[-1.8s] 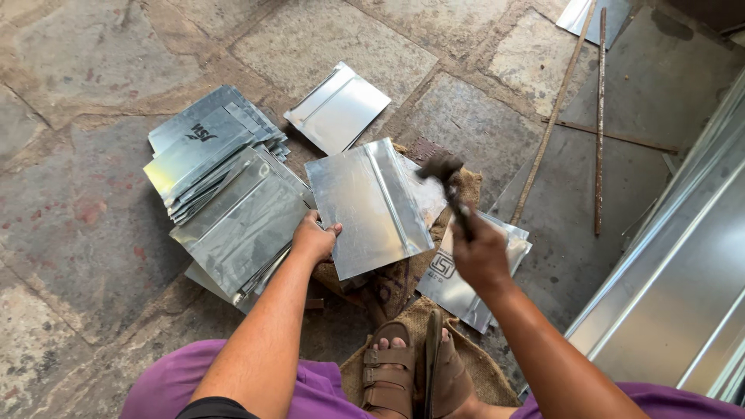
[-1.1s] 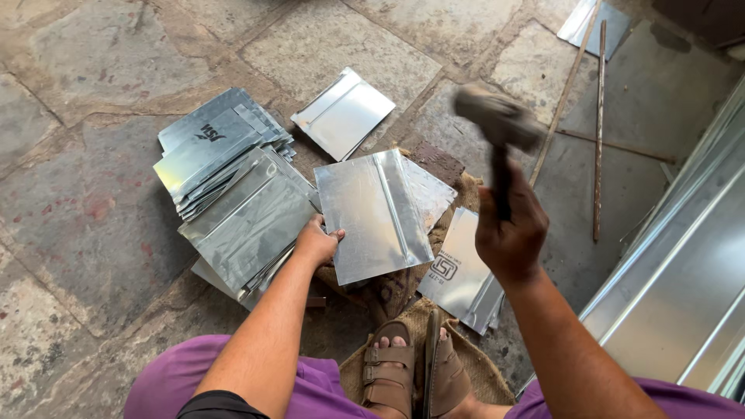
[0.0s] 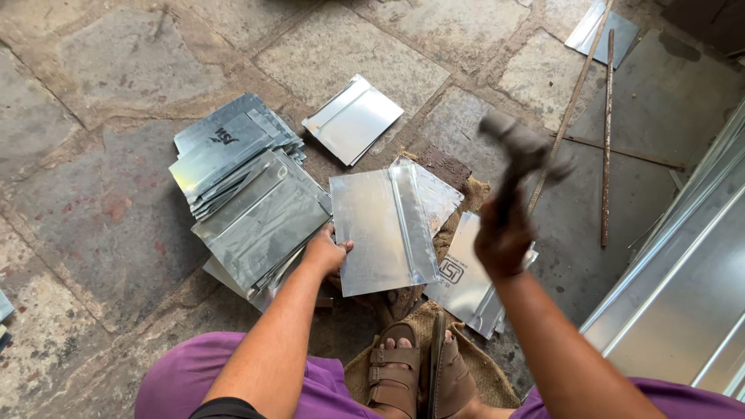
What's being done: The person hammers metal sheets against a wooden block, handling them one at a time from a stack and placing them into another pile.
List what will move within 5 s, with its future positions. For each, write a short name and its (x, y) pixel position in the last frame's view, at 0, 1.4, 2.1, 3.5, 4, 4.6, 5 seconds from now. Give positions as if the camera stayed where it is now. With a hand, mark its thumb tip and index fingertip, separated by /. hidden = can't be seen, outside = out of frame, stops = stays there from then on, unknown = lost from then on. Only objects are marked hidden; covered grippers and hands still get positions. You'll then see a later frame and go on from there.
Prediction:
ball-peen hammer: (512, 180) (453, 186) (496, 188) (432, 212) (489, 192) (507, 189) (516, 125)
left hand: (351, 242)/(336, 228) (348, 248)/(329, 229) (366, 250)/(336, 213) (374, 243)/(340, 211) (374, 241)/(339, 215) (373, 234)/(340, 230) (369, 233)/(343, 227)
right hand: (487, 204)/(504, 176) (458, 218)/(464, 197) (479, 210)/(491, 184) (450, 232)/(452, 209) (472, 221)/(482, 198) (483, 216)/(494, 195) (509, 190)/(524, 167)

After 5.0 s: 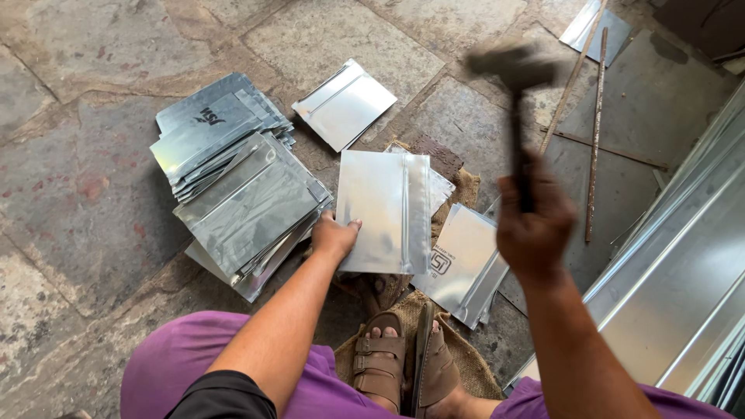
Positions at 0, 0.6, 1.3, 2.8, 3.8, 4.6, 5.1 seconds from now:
ball-peen hammer: (516, 116) (483, 128) (554, 148) (426, 206) (541, 147) (459, 205) (534, 171)
plain seamed metal sheet: (383, 212) (385, 211) (387, 210) (386, 203) (386, 199) (383, 193) (383, 192)
right hand: (505, 183)/(521, 160) (488, 191)/(509, 158) (512, 196)/(531, 177) (445, 235)/(448, 210) (509, 209)/(533, 183) (459, 235)/(466, 212) (500, 222)/(513, 206)

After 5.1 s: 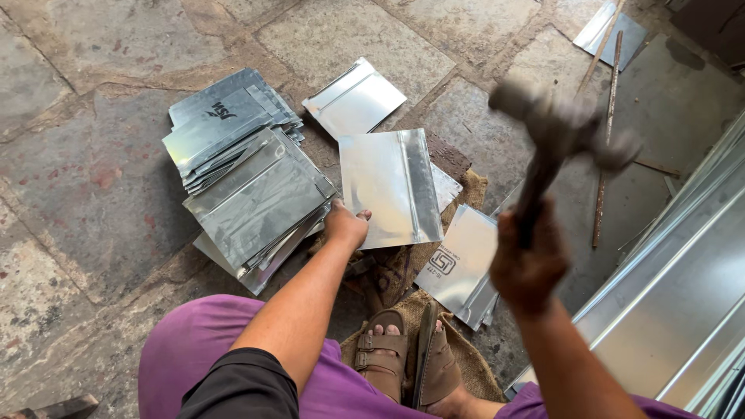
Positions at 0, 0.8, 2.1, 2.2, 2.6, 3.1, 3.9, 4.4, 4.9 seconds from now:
ball-peen hammer: (542, 169) (433, 218) (437, 219) (459, 191) (438, 236) (444, 233) (729, 195) (623, 179) (637, 173)
plain seamed metal sheet: (389, 189) (387, 183) (386, 186) (386, 182) (384, 182) (384, 181) (431, 123) (397, 213) (383, 184)
left hand: (367, 212)/(338, 202) (367, 209)/(338, 201) (362, 205)/(331, 198) (361, 206)/(337, 203) (361, 205)/(336, 200) (359, 202)/(334, 198) (366, 170)/(366, 177) (356, 200)/(348, 224) (357, 193)/(329, 195)
right hand: (507, 219)/(519, 203) (451, 247)/(454, 221) (451, 255)/(459, 234) (468, 241)/(477, 220) (447, 267)/(448, 246) (454, 265)/(455, 241) (671, 216)/(647, 218) (590, 217)/(587, 208) (595, 224)/(603, 205)

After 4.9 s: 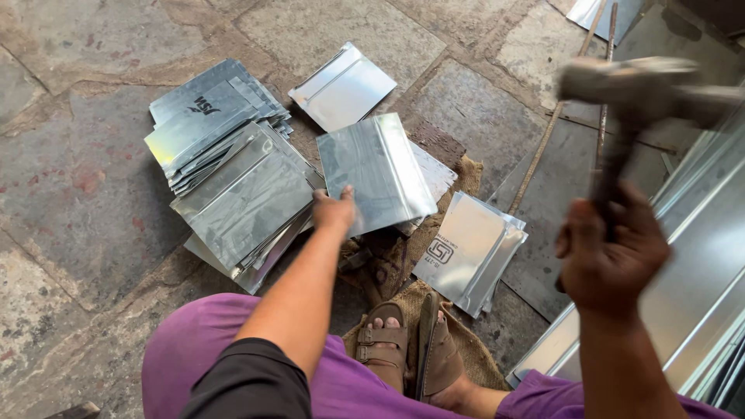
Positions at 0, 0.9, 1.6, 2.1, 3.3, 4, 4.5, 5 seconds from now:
ball-peen hammer: (620, 151) (588, 185) (530, 215) (662, 199) (634, 201) (542, 212) (641, 182) (552, 107)
plain seamed metal sheet: (375, 175) (374, 171) (379, 173) (380, 176) (382, 186) stops
left hand: (349, 185)/(321, 187) (357, 184)/(327, 185) (360, 187)/(328, 187) (360, 188)/(328, 186) (361, 198)/(327, 194) stops
right hand: (581, 203)/(588, 185) (529, 226)/(549, 196) (479, 232)/(487, 208) (554, 230)/(578, 196) (535, 227)/(556, 199) (472, 223)/(482, 199) (536, 223)/(554, 196) (518, 185)/(544, 159)

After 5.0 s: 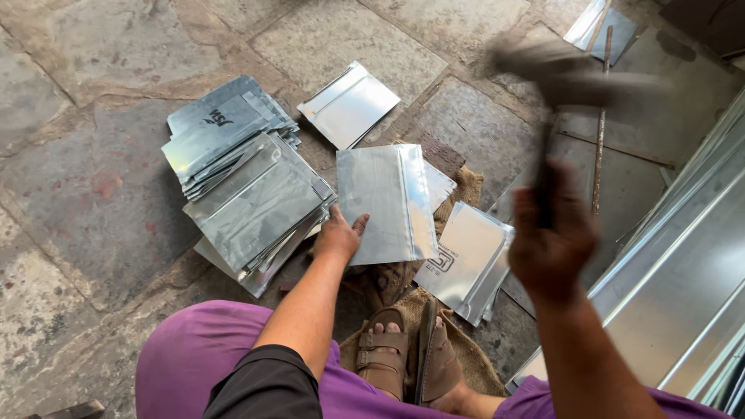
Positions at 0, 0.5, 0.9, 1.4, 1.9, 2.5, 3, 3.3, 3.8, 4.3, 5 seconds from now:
ball-peen hammer: (551, 126) (449, 171) (432, 205) (554, 215) (615, 160) (578, 159) (499, 135) (428, 196) (511, 195) (525, 146) (418, 191)
plain seamed metal sheet: (385, 204) (387, 210) (384, 209) (387, 216) (387, 219) (386, 219) (382, 220) (383, 223) (381, 228) stops
left hand: (367, 218)/(333, 209) (369, 222)/(335, 210) (367, 222)/(332, 211) (369, 225)/(335, 212) (367, 228)/(332, 210) (366, 229)/(331, 213) (363, 230)/(327, 215) (363, 231)/(326, 214) (364, 234)/(325, 216) (362, 237)/(325, 220) (360, 237)/(323, 222)
right hand: (519, 201)/(544, 176) (464, 221)/(471, 196) (441, 236)/(444, 216) (491, 224)/(501, 201) (529, 216)/(553, 187) (509, 209)/(527, 184) (485, 199)/(502, 174) (438, 224)/(440, 209) (471, 212)/(478, 197) (483, 194)/(500, 172) (433, 219)/(436, 200)

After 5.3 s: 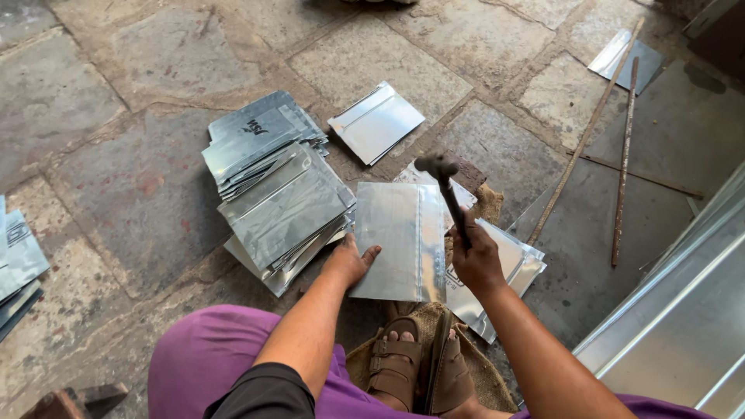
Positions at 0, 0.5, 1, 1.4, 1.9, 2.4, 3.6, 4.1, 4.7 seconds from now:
ball-peen hammer: (447, 192) (498, 153) (475, 217) (483, 240) (452, 246) (462, 248) stops
plain seamed metal sheet: (398, 241) (398, 241) (396, 238) (393, 222) (59, 188) outside hidden hidden hidden
metal sheet with ISI logo: (487, 278) (487, 278) (487, 278) (487, 278) (487, 278) (487, 278) (487, 278) (530, 306) (635, 212)
left hand: (379, 249)/(345, 232) (377, 248)/(343, 232) (358, 232)/(353, 238) (339, 217)/(346, 229) (77, 243)/(75, 239) (135, 183)/(152, 186) (440, 172)/(429, 167) (482, 179)/(468, 172) (479, 179)/(448, 175)
right hand: (454, 231)/(458, 211) (479, 203)/(483, 184) (461, 241)/(464, 233) (456, 257)/(456, 241) (438, 254)/(453, 249) (463, 262)/(485, 232) (519, 319)/(534, 316) (559, 322)/(581, 313) (658, 245)/(705, 236)

